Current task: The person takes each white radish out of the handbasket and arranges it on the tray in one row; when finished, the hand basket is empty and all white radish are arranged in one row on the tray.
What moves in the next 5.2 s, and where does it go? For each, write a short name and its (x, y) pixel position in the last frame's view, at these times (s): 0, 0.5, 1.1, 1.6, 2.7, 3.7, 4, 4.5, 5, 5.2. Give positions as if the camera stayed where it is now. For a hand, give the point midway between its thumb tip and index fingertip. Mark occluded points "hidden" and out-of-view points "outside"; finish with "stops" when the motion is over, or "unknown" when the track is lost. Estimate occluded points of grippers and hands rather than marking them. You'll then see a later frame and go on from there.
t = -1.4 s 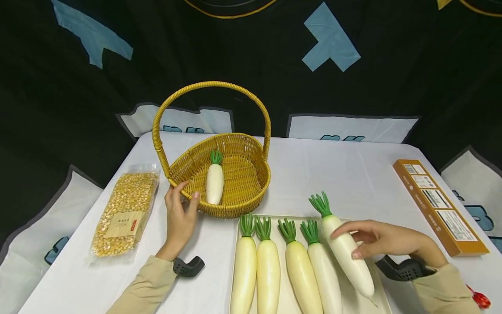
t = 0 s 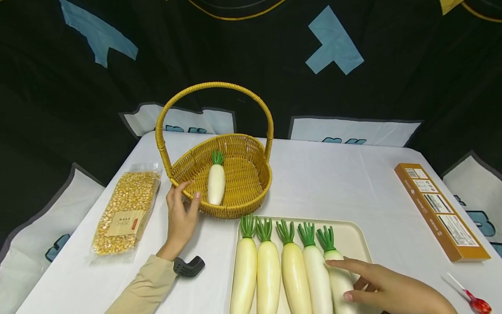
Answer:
small white radish with green top: (217, 181) (217, 181) (217, 181) (217, 181) (216, 181) (217, 174) (226, 161) (245, 176) (332, 230) (357, 251)
right hand: (330, 277) (326, 263) (264, 217) (227, 172) (215, 178) (206, 171) (216, 158) (238, 173) (324, 228) (347, 248)

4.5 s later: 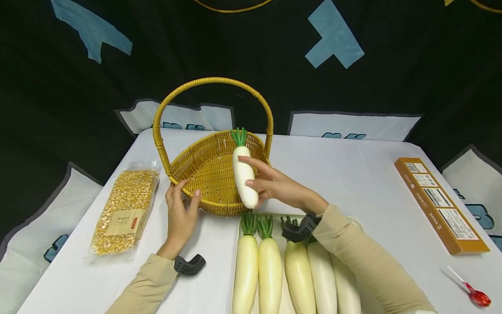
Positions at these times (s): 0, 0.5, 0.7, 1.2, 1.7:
small white radish with green top: (245, 174) (333, 226) (359, 247) (367, 275) (365, 274)
right hand: (238, 170) (325, 225) (348, 245) (354, 277) (358, 280)

